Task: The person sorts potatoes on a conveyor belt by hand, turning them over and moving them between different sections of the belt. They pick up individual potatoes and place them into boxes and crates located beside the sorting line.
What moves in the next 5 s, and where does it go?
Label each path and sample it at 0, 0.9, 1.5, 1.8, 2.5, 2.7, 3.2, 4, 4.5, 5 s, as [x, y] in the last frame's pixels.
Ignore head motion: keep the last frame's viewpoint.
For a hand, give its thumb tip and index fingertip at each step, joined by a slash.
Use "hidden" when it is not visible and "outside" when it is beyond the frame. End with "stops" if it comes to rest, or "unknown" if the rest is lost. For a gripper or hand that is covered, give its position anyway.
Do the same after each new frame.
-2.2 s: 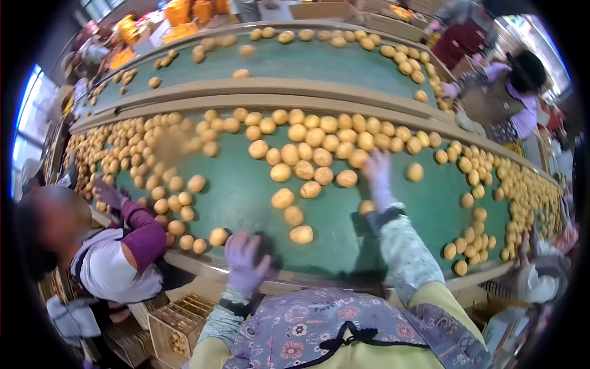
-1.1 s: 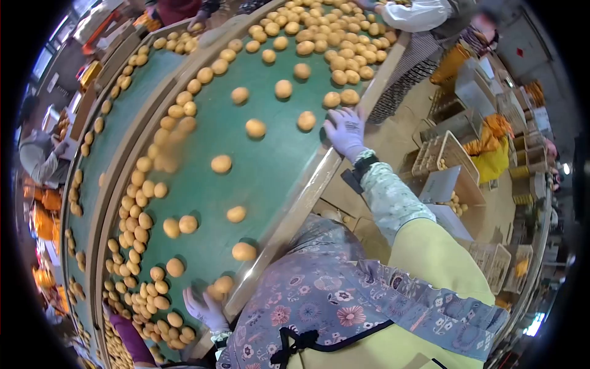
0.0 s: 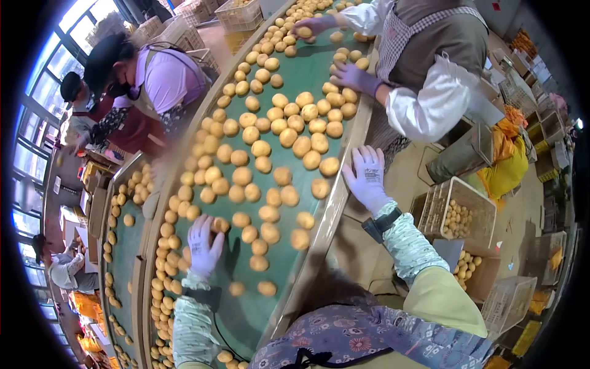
pile of yellow potatoes: [286, 134] [251, 160] [233, 303] outside outside outside outside outside hidden hidden
left hand: [221, 234]/[211, 216] [240, 127]/[237, 124] [223, 269]/[233, 265] [212, 360]/[218, 350] outside outside outside outside outside outside
right hand: [344, 166]/[353, 147] [255, 157]/[251, 136] [233, 279]/[231, 283] [217, 368]/[219, 363] outside outside/[197, 358] [173, 365]/[166, 357] outside outside outside

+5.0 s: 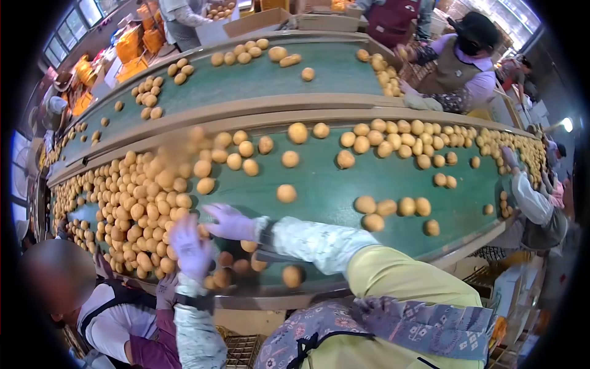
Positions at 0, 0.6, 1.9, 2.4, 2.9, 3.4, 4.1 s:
pile of yellow potatoes: [146, 210] [132, 230] hidden hidden hidden hidden hidden
left hand: [205, 237]/[195, 213] [310, 289]/[299, 267] [211, 278]/[200, 260] [169, 273]/[158, 256] [158, 275]/[159, 274] [144, 272]/[146, 271] [146, 274]/[141, 262]
right hand: [206, 227]/[201, 201] [367, 224]/[373, 207] [189, 225]/[201, 207] [238, 242]/[253, 227] [288, 269]/[294, 263] [253, 270]/[258, 269] [209, 264]/[223, 248]

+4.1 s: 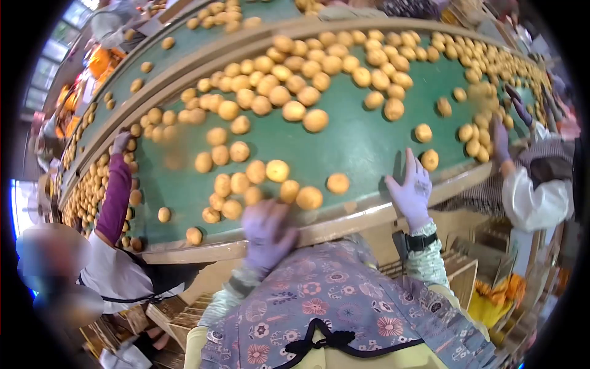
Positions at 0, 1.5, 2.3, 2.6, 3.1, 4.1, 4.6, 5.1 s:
yellow potato: hidden hidden [135, 110] [117, 90] hidden hidden hidden hidden
yellow potato: hidden hidden hidden hidden hidden hidden [103, 211] [67, 171]
left hand: [290, 229]/[285, 208] [176, 228]/[161, 212] [155, 235]/[147, 222] [140, 231]/[134, 219] [143, 233]/[137, 218] [108, 237]/[103, 231] [107, 240]/[105, 235] [110, 250]/[106, 239]
right hand: [390, 175]/[410, 146] [188, 132]/[185, 116] [131, 129]/[137, 123] [142, 190]/[143, 169] [143, 168]/[145, 149] [115, 183]/[113, 172] [105, 217]/[102, 210] [83, 203]/[86, 195]

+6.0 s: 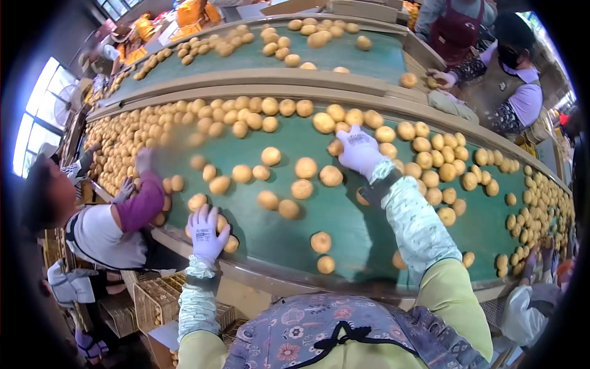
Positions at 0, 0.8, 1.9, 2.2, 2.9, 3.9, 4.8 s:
yellow potato: hidden hidden [200, 76] [188, 72] hidden hidden hidden
left hand: [230, 227]/[223, 208] [212, 238]/[212, 233] [185, 231]/[183, 212] [140, 195]/[136, 187] [138, 200]/[131, 185] [124, 189]/[121, 179] [114, 183]/[112, 177]
right hand: [340, 153]/[340, 140] [302, 141]/[311, 123] [194, 92]/[194, 92] [230, 127]/[239, 109] [174, 119]/[181, 112] [137, 160]/[139, 151] [128, 107]/[138, 103]

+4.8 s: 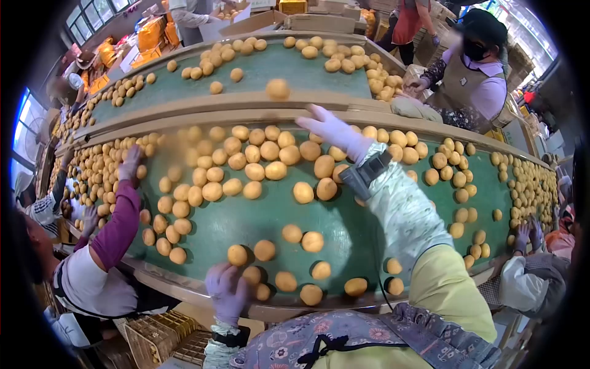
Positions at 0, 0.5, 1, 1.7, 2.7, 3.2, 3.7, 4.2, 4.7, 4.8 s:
yellow potato: hidden hidden hidden hidden hidden [139, 188] [101, 152] hidden hidden hidden
left hand: [244, 278]/[235, 266] [289, 303]/[290, 282] [181, 266]/[178, 255] [183, 276]/[182, 261] [119, 249]/[114, 236] [113, 249]/[109, 234] [101, 240]/[95, 225] [100, 247]/[99, 237] [79, 222]/[75, 213] [82, 227]/[78, 215]
right hand: [300, 115]/[305, 110] [328, 150]/[334, 129] [254, 228]/[254, 218] [187, 216]/[195, 191] [144, 205]/[148, 188] [143, 192]/[145, 179] [96, 154]/[102, 147] [95, 206]/[100, 198] [116, 178]/[120, 166] [96, 201]/[100, 192]

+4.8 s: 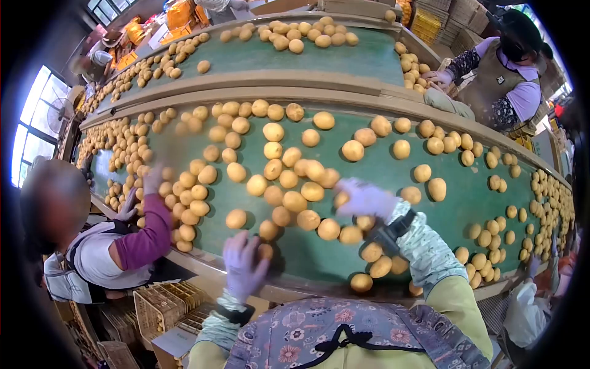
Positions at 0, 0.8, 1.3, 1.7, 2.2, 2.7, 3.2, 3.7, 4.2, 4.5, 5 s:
yellow potato: hidden hidden hidden hidden hidden hidden hidden [117, 172] [109, 104] hidden hidden
left hand: [261, 256]/[252, 235] [211, 245]/[202, 221] [167, 212]/[155, 192] [179, 240]/[176, 220] [135, 206]/[132, 191] [134, 218]/[132, 204] [111, 192]/[109, 184] [119, 175]/[119, 165] [115, 207]/[111, 188] [112, 203]/[108, 188] [105, 198]/[102, 186]
right hand: [340, 208]/[338, 190] [249, 183]/[239, 169] [215, 176]/[214, 153] [178, 197]/[175, 192] [249, 130]/[261, 112] [183, 162]/[193, 142] [135, 204]/[138, 186] [116, 189]/[122, 182] [116, 108]/[116, 111] [128, 157]/[133, 147] [157, 110]/[172, 101]

